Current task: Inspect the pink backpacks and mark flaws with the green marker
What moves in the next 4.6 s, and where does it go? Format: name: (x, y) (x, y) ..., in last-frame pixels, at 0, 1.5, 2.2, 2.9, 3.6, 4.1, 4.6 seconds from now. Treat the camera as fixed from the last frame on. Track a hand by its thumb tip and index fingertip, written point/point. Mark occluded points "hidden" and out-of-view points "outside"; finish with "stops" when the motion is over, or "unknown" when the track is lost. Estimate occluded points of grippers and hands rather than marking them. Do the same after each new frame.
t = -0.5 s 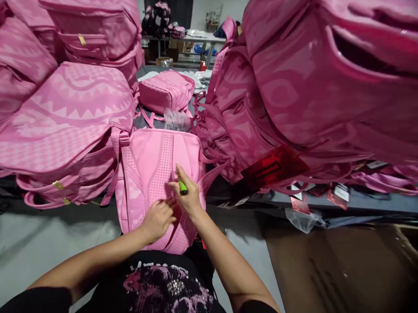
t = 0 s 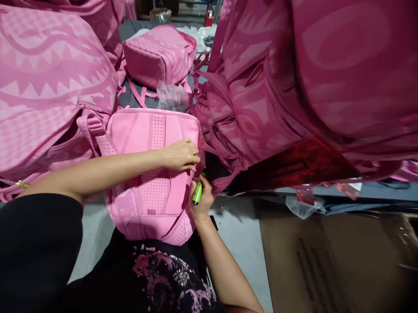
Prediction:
pink backpack: (153, 172) (155, 167) (153, 167) (152, 165) (154, 160) (154, 155) (156, 156)
green marker: (197, 193) (186, 164) (186, 166) (221, 131) (202, 166) stops
left hand: (196, 169)/(191, 162) (178, 157)/(180, 155) (176, 154)/(182, 151) (184, 160)/(184, 151) (184, 163)/(179, 162) (183, 160)/(179, 161) (183, 159)/(179, 160)
right hand: (193, 180)/(197, 174) (189, 157)/(184, 157) (185, 160)/(185, 163) (206, 120)/(197, 127) (188, 157)/(189, 165) stops

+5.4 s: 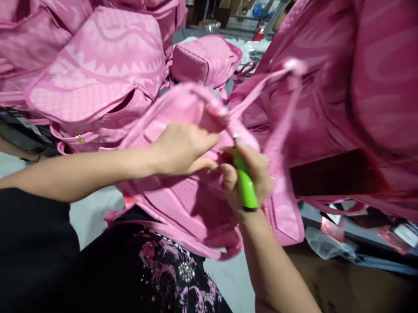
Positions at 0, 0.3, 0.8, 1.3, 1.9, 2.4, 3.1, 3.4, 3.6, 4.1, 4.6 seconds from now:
pink backpack: (206, 174) (198, 191) (192, 189) (185, 181) (186, 181) (186, 176) (189, 176) (189, 174) (188, 174) (191, 176) (197, 184)
green marker: (244, 178) (204, 169) (204, 172) (203, 159) (201, 164) (201, 163) (194, 160) (191, 159) (191, 159) (194, 160) (184, 159)
left hand: (212, 166)/(205, 153) (185, 143)/(193, 132) (188, 159)/(207, 129) (189, 150)/(205, 130) (190, 151)/(206, 129) (187, 147)/(204, 131) (184, 145)/(203, 130) (186, 145)/(203, 131) (187, 143)/(203, 130) (184, 145)/(201, 129) (173, 152)/(192, 126)
right hand: (215, 168)/(221, 145) (191, 161)/(191, 147) (192, 168)/(190, 156) (192, 159)/(190, 156) (192, 162)/(190, 159) (194, 162)/(191, 160) (185, 156)/(185, 154) (184, 155)/(183, 154) (184, 155)/(183, 154) (186, 156)/(186, 154) (178, 156)/(177, 153)

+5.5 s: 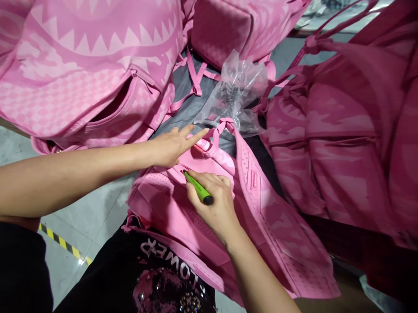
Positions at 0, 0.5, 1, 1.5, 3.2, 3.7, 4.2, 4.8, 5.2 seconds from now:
pink backpack: (219, 217) (221, 215) (221, 214) (222, 217) (202, 199) stops
green marker: (198, 187) (193, 185) (185, 179) (188, 178) hidden hidden hidden hidden (317, 163)
clear plastic bag of small parts: (235, 94) (235, 94) (235, 94) (235, 94) (238, 91) (231, 96) (234, 96) (227, 116) (227, 116)
small black strip: hidden hidden hidden hidden hidden hidden hidden (284, 102) (240, 160)
left hand: (174, 157)/(207, 129) (170, 160)/(200, 123) (169, 157)/(199, 126) (171, 154)/(200, 128) (214, 105)/(221, 104) (215, 119)/(214, 116) (209, 110)/(217, 91) (244, 112)/(252, 112) (193, 165)/(212, 152)
right hand: (186, 183)/(183, 174) (185, 182)/(184, 176) (181, 178)/(178, 170) (178, 178)/(175, 169) (220, 127)/(220, 123) unknown

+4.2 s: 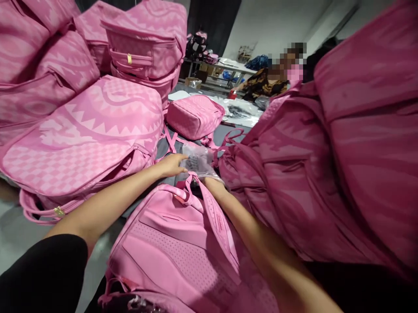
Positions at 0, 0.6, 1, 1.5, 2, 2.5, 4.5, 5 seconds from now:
pink backpack: (186, 252) (186, 252) (186, 252) (189, 261) (190, 263) (187, 258) (201, 296) hidden
green marker: hidden (250, 190) (237, 212) (177, 233) (168, 226) (155, 214) hidden (406, 60)
clear plastic bag of small parts: (199, 163) (204, 185) stops
small black strip: hidden (220, 184) (208, 210) (167, 227) (162, 222) hidden hidden hidden
left hand: (186, 170)/(189, 158) (206, 185)/(210, 183) (182, 214)/(193, 205) (156, 236)/(158, 228) (149, 231)/(140, 203) (147, 230)/(140, 205) (127, 305)/(145, 260) unknown

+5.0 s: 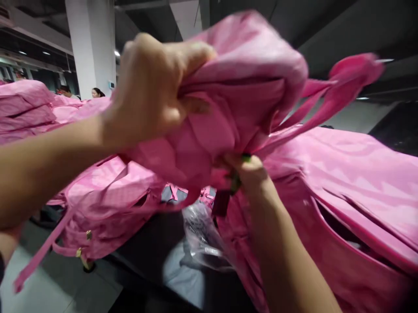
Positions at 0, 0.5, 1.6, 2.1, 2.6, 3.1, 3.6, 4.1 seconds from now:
pink backpack: (216, 104) (203, 158) (213, 170) stops
green marker: (239, 172) (205, 176) hidden (221, 186) (209, 193) (176, 245) (173, 242) outside
pink backpack: (108, 200) (108, 200) (108, 200) (108, 200) (108, 200) (120, 186) (131, 161) (179, 277)
left hand: (198, 86)/(193, 76) (196, 165)/(195, 161) (194, 178)/(195, 175) (198, 180)/(196, 175) (197, 183)/(192, 171) (144, 203)/(139, 193) (114, 159)/(111, 162) (81, 291)/(91, 284)
right hand: (222, 154)/(220, 157) (200, 172)/(201, 173) unknown

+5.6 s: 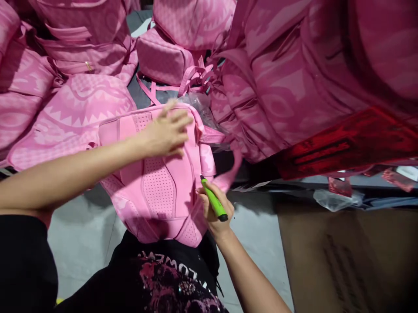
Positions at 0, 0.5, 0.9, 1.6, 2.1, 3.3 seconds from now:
green marker: (214, 200) (211, 170) (211, 168) (212, 168) (216, 184) (181, 183)
pink backpack: (160, 174) (155, 169) (153, 168) (152, 167) (157, 174) (179, 204)
left hand: (185, 153)/(177, 138) (189, 170)/(183, 165) (189, 168)/(183, 166) (190, 168)/(183, 165) (180, 162)/(170, 153) (163, 164)/(181, 138)
right hand: (201, 193)/(205, 181) (200, 166)/(200, 167) (199, 164)/(198, 167) (198, 164)/(198, 166) (199, 177)/(201, 163) (174, 184)/(170, 179)

